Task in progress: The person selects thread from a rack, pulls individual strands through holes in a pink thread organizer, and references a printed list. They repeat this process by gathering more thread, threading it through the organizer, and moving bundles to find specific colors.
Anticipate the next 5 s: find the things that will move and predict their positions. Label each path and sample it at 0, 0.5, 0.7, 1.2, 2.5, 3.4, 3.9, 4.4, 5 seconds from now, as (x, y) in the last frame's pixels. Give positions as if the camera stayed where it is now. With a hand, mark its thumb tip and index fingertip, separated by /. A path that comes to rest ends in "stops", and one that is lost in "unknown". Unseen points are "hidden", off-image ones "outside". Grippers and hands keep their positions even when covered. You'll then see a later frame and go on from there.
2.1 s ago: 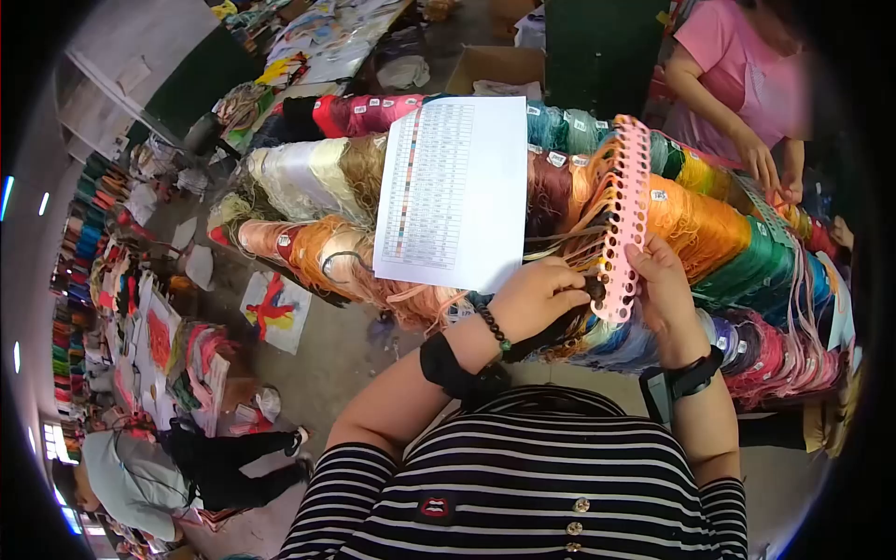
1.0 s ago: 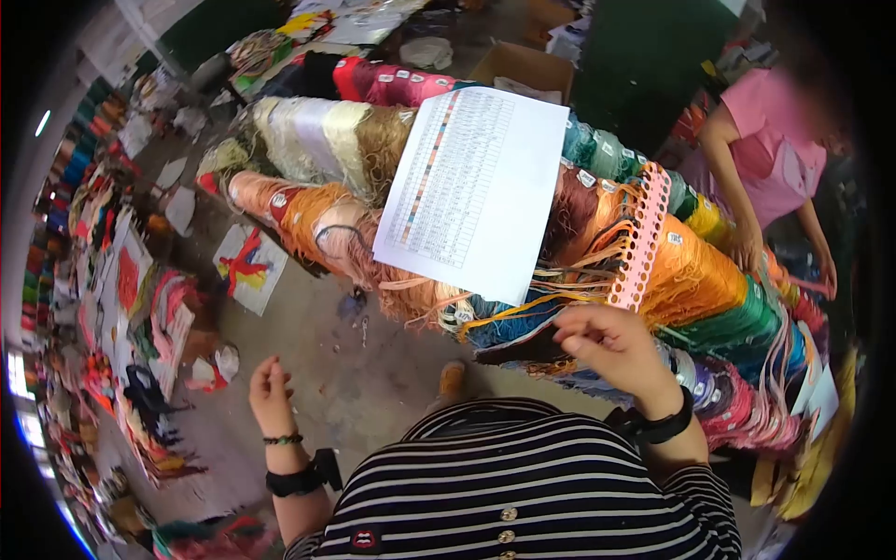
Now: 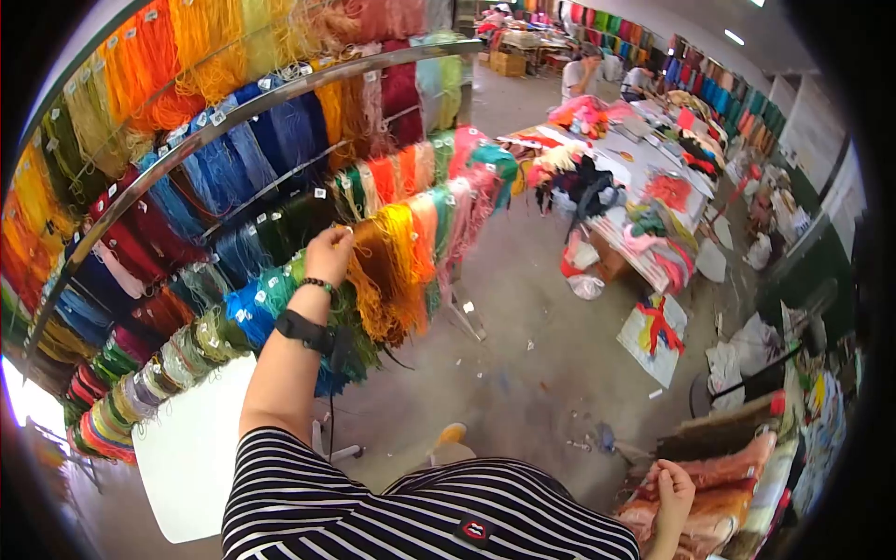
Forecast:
cream thread strand: hidden hidden hidden (337, 195) (351, 181) (691, 389) outside outside outside
left hand: (348, 235)/(343, 233) (346, 179)/(338, 167) (335, 180)/(330, 177) (319, 193)/(315, 188) (321, 194)/(320, 184) (590, 273)/(604, 262) (673, 550)/(675, 552) outside outside
right hand: (664, 471)/(661, 462) (547, 288)/(546, 287) (420, 211)/(419, 212) (336, 186)/(337, 189) (351, 176)/(352, 180) (757, 399)/(753, 393) outside unknown

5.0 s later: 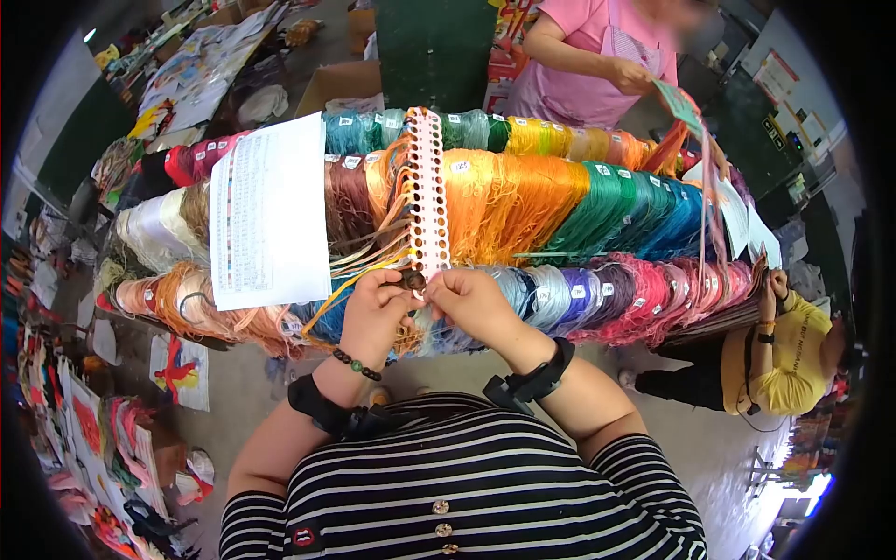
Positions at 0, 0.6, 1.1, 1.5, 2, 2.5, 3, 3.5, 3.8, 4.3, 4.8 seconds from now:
pink thread organizer with threads: (427, 196) (424, 194) (419, 205) (420, 200) (419, 199) (414, 207) stops
cream thread strand: (419, 295) (416, 292) (383, 290) (390, 294) (359, 288) (313, 361) (365, 318) hidden hidden hidden hidden
left hand: (409, 296)/(398, 276) (403, 296)/(392, 276) (364, 295)/(357, 275) (367, 285)/(363, 268) (318, 285)/(325, 260) (214, 413)/(216, 410) (195, 320)/(196, 306) (215, 261)/(208, 242) (220, 262)/(219, 243) stops
right hand: (434, 290)/(432, 304) (419, 286)/(419, 302) (403, 294)/(406, 293) (403, 292)/(401, 284) (402, 284)/(402, 284) (407, 277)/(400, 274) (443, 243)/(448, 232) (421, 245)/(435, 226) (417, 242)/(429, 227) (416, 246)/(425, 234) (414, 248)/(422, 235)

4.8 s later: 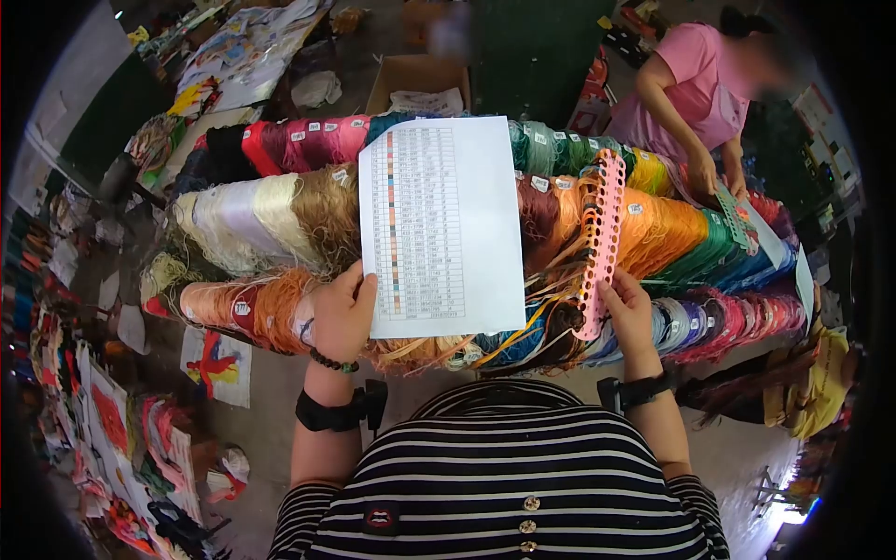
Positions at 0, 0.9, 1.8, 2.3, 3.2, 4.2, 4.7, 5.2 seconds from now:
pink thread organizer with threads: (602, 244) (604, 246) (602, 246) (601, 247) (649, 243) stops
printed color list sheet: (442, 227) (442, 228) (443, 226) (444, 225) (384, 215) (389, 214) (399, 217) (399, 217)
left hand: (369, 277)/(372, 259) (378, 280)/(379, 263) (382, 281)/(381, 272) (386, 278)/(382, 272) (323, 262)/(324, 257) (322, 263)/(321, 254) (402, 286)/(404, 263) (597, 222)/(596, 225)
right hand: (603, 284)/(601, 269) (598, 297)/(605, 267) (598, 296)/(605, 266) (600, 295)/(604, 266) (617, 239)/(617, 231) (602, 221)/(599, 228) (604, 231)/(600, 242) (599, 229)/(595, 240)

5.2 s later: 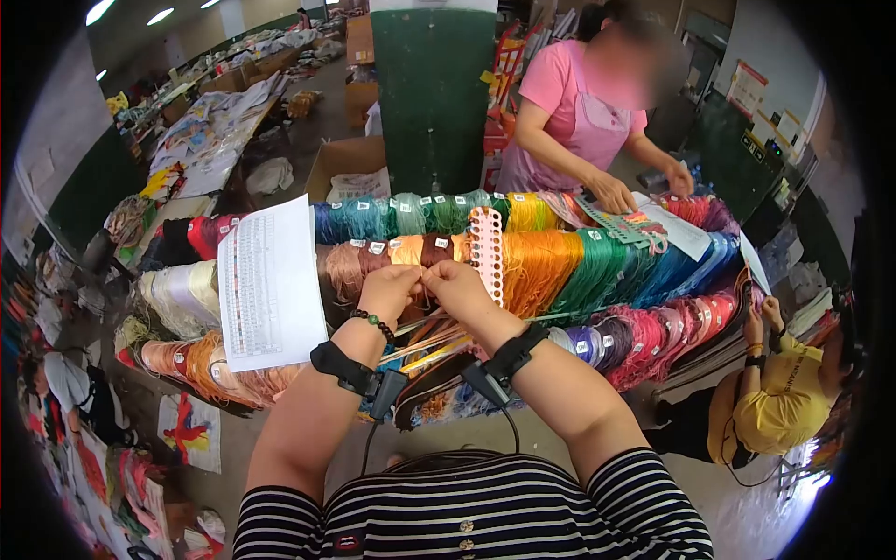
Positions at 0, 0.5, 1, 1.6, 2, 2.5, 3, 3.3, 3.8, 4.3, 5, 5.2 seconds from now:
pink thread organizer with threads: (487, 269) (487, 269) (487, 269) (487, 287) (489, 292) (488, 290) (485, 291) (481, 294) (480, 293) (482, 296) (480, 295) (501, 269)
peach thread strand: (423, 273) (431, 284) (687, 360) (474, 377) (475, 380) (473, 378) (467, 377) (453, 384) (460, 382) (462, 385) (441, 389) (407, 399)
left hand: (417, 269)/(424, 272) (398, 277)/(404, 279) (402, 318)/(406, 319) (463, 381)/(455, 369) (466, 380)/(455, 369) (470, 377)/(456, 363) (464, 376)/(447, 359) (443, 388)/(433, 374) (452, 374)/(444, 360) (457, 380)/(453, 354) (426, 397)/(415, 371) (316, 435)/(328, 423)
right hand: (424, 275)/(425, 285) (475, 255)/(461, 253) (799, 345)/(797, 336) (485, 373)/(479, 359) (486, 376)/(478, 361) (481, 375)/(476, 359) (477, 374)/(479, 351) (475, 370)/(473, 354) (479, 361)/(473, 348) (479, 362)/(475, 349) (495, 343)/(480, 324) (517, 327)/(503, 308)

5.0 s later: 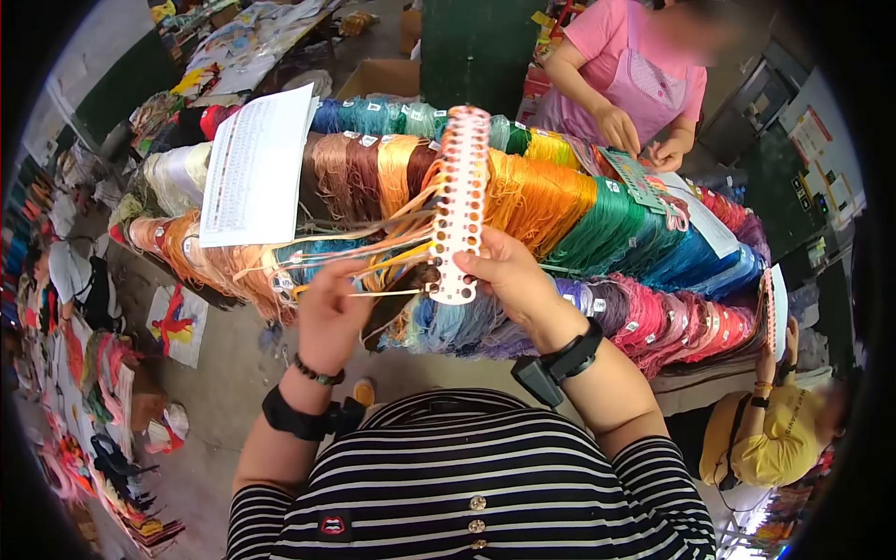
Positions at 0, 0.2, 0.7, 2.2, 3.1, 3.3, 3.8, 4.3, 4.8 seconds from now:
pink thread organizer with threads: (461, 204) (492, 181) (432, 173) (456, 187) (472, 186) (461, 191) (462, 195) (395, 336) (729, 287)
peach thread strand: (385, 294) (357, 304) (374, 340) hidden hidden hidden hidden hidden hidden
left hand: (367, 299)/(360, 264) (251, 318)/(269, 309) (357, 325)/(374, 324) (331, 293)/(331, 291) (344, 333)/(342, 330) (311, 308)/(327, 329) (342, 316)/(349, 293) (330, 347)/(338, 339) (250, 248)/(252, 245)
right hand: (455, 252)/(447, 231) (486, 241)/(476, 218) (436, 250)/(426, 217) (455, 242)/(446, 216) (470, 250)/(463, 217) (462, 256)/(453, 225) (460, 264)/(453, 234) (482, 265)/(486, 192) (755, 347)/(751, 311)

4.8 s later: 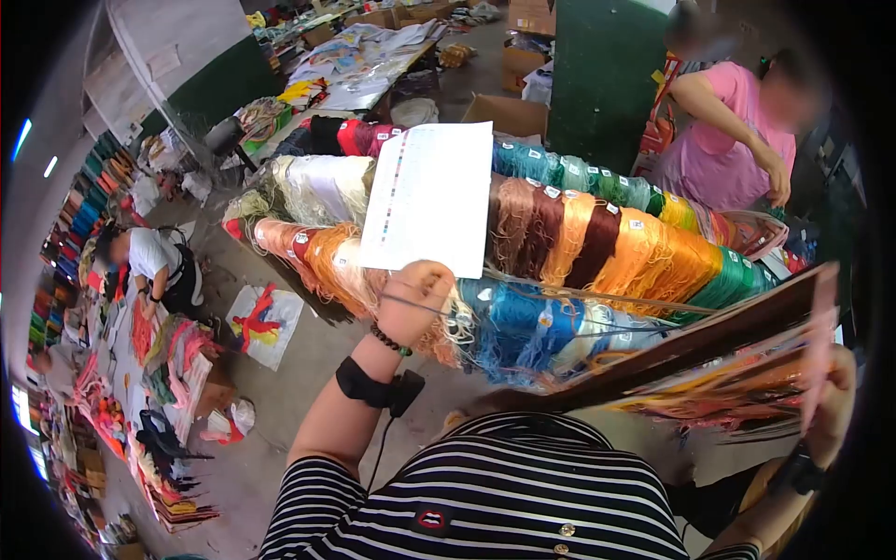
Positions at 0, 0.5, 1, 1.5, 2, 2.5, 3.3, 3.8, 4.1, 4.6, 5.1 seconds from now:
pink thread organizer with threads: (820, 347) (676, 262) (556, 256) (492, 212) hidden hidden hidden hidden hidden hidden hidden
left hand: (451, 280)/(449, 277) (442, 286)/(444, 284) (400, 290)/(404, 288) (285, 351)/(290, 348) (288, 556)/(289, 553) outside outside unknown
right hand: (830, 385)/(829, 363) (700, 288)/(683, 284) (561, 271)/(573, 279) (455, 269)/(449, 268) (188, 496)/(194, 498) outside outside outside outside outside (186, 554)/(188, 553)

